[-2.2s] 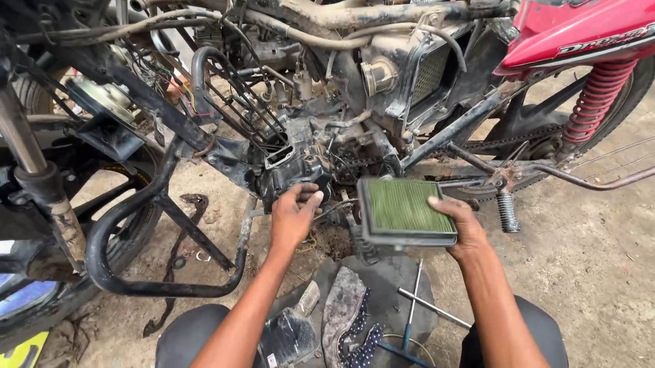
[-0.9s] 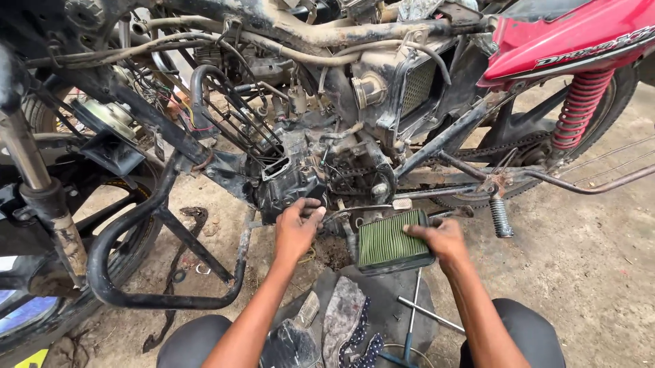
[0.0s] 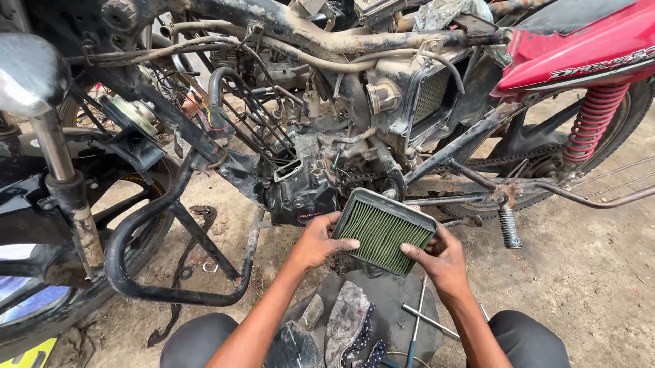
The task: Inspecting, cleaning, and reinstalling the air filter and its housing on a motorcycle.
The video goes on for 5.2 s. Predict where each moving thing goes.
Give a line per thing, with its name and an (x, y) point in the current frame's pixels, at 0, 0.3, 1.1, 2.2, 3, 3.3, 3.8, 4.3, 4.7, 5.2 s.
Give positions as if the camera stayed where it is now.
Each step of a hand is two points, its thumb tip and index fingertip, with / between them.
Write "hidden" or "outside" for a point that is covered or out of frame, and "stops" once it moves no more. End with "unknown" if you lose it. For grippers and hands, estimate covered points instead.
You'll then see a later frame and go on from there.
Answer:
green pleated air filter: (383, 232) (399, 215) (381, 223) (415, 218) (409, 276) (425, 280) (444, 296) (424, 232) (357, 271) (327, 367)
grey and polka-dot rag: (351, 327) (351, 327) (351, 327) (351, 327) (351, 327) (351, 327) (351, 327) (351, 327) (351, 327) (357, 311)
left hand: (357, 245)/(358, 222) (359, 230)/(353, 199) (356, 240)/(330, 194) (336, 208)/(330, 200) (376, 289)/(372, 238) (389, 284)/(393, 258) (389, 288)/(378, 285) (412, 241)/(390, 211) (351, 243)/(343, 223) outside/(326, 357)
right hand: (404, 247)/(413, 223) (409, 246)/(415, 223) (394, 250)/(392, 238) (412, 249)/(411, 231) (424, 313)/(425, 284) (438, 298)/(454, 263) (483, 302)/(459, 275) (454, 253)/(445, 213) (446, 272)/(440, 257) outside/(343, 344)

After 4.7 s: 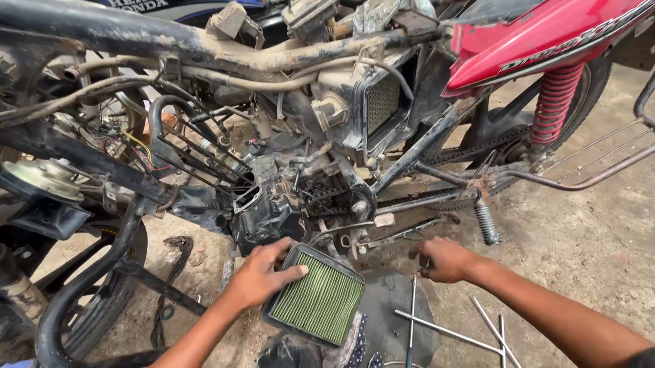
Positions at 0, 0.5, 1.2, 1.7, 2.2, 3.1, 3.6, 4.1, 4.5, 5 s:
green pleated air filter: (315, 296) outside outside hidden hidden hidden hidden hidden hidden outside
grey and polka-dot rag: (350, 346) (336, 324) (390, 317) (401, 132) (412, 110) (427, 90) (406, 124) (390, 103) (376, 147) (378, 331)
black plastic air filter cover: (289, 354) (289, 354) (289, 354) hidden hidden hidden hidden hidden hidden (269, 349)
left hand: (305, 267)/(298, 243) outside (302, 362)/(321, 343) (328, 324)/(341, 299) (282, 279)/(294, 266) (294, 274)/(300, 262) (288, 282)/(292, 263) (293, 276)/(296, 253) (287, 310)/(300, 291) (307, 334)/(308, 325)
right hand: (419, 274)/(412, 257) outside/(330, 354) (418, 277)/(409, 268) (425, 113)/(437, 96) (374, 97)/(392, 82) (399, 78)/(409, 49) (381, 130)/(384, 110) (404, 69)/(403, 51) (378, 138)/(375, 125) (390, 304)/(388, 291)

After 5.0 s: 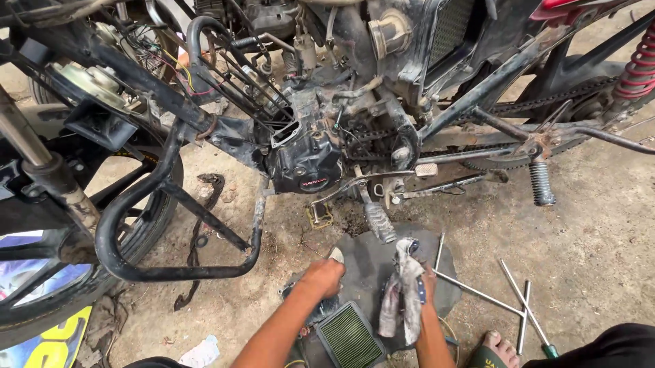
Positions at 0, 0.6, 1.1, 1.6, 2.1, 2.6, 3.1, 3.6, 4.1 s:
green pleated air filter: (350, 337) (350, 343) (416, 282) (488, 84) (512, 95) (517, 61) (511, 48) (442, 79) (496, 41)
grey and polka-dot rag: (402, 291) (366, 268) (387, 255) stops
left hand: (336, 286)/(337, 278) (353, 326)/(342, 306) (383, 241)/(380, 214) (446, 132)/(440, 112) (517, 139)/(485, 95) (499, 95)/(473, 66) outside outside outside
right hand: (418, 267)/(417, 255) (389, 277)/(387, 274) (436, 241)/(423, 231) (513, 107)/(522, 77) (489, 155)/(518, 126) (466, 126)/(551, 27) (461, 115)/(562, 11) (419, 114)/(473, 36) (536, 29)/(547, 17)

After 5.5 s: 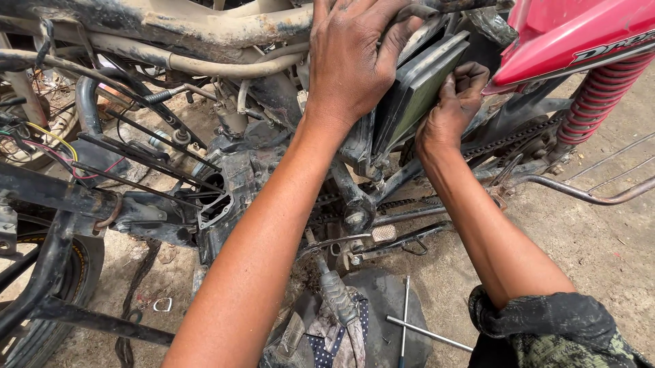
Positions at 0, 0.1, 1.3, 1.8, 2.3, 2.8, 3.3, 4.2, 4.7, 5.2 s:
green pleated air filter: (420, 92) (417, 93) (418, 100) (421, 98) (424, 100) (426, 96) (415, 105) (408, 104) (414, 98) (404, 109)
grey rubber breather hose: (418, 11) (423, 24) (431, 76) (425, 86) (422, 87) (426, 86) (428, 78) (431, 78) (437, 68) (431, 65)
left hand: (415, 16)/outside (417, 28)/(416, 5) (427, 106)/(433, 57) (423, 116)/(436, 61) (415, 119)/(431, 71) (421, 113)/(429, 71) (424, 31)/(429, 41) (422, 23)/(432, 31) (432, 14)/(425, 35) unknown
right hand: (446, 70)/(460, 72) (446, 68)/(459, 72) (431, 102)/(453, 69) (430, 104)/(454, 68) (430, 107)/(450, 78) (427, 107)/(454, 43) (397, 129)/(443, 48) (380, 134)/(435, 40) (380, 145)/(448, 45) (387, 188)/(401, 142)

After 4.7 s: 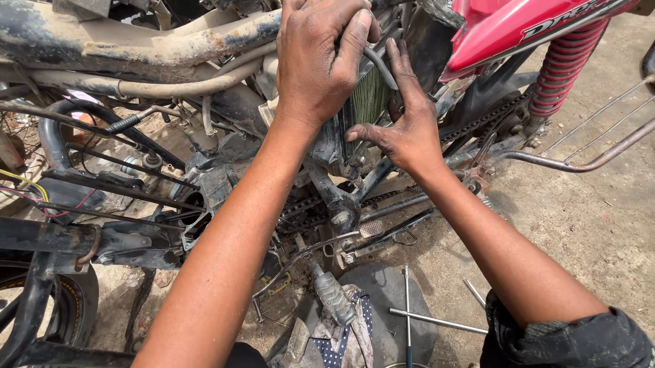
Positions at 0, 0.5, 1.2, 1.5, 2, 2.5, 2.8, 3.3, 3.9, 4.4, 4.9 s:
grey and polka-dot rag: (343, 332) (343, 332) (343, 332) (340, 339) (372, 289) (326, 113) (364, 96) (380, 93) (361, 147) (369, 95) (352, 153)
black plastic air filter cover: (285, 364) (285, 364) outside outside outside stops
right hand: (345, 146)/(394, 42) (359, 187)/(364, 140) (359, 360)/(357, 330) outside/(342, 321) (391, 273)/(389, 282) (321, 146)/(343, 87) (326, 79)/(359, 54) (380, 69)/(395, 42) (367, 108)/(372, 100) (397, 48)/(403, 45) (353, 167)/(352, 169)

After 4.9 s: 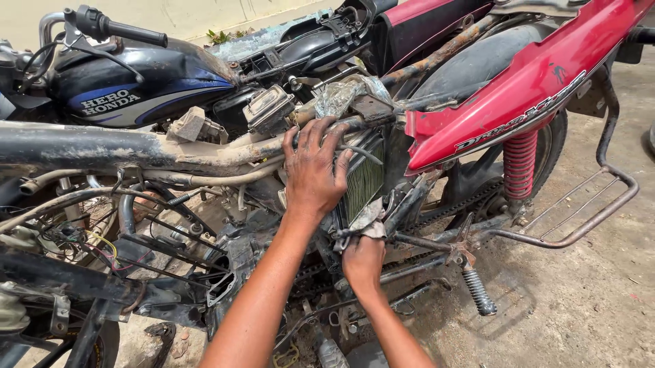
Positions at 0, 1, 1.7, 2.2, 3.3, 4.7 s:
grey and polka-dot rag: (363, 225) (340, 215) (401, 354) outside outside outside
left hand: (349, 156)/(343, 126) (343, 160)/(345, 135) outside outside outside outside
right hand: (359, 235)/(359, 237) (350, 227)/(347, 213) (405, 362)/(401, 366) outside outside outside

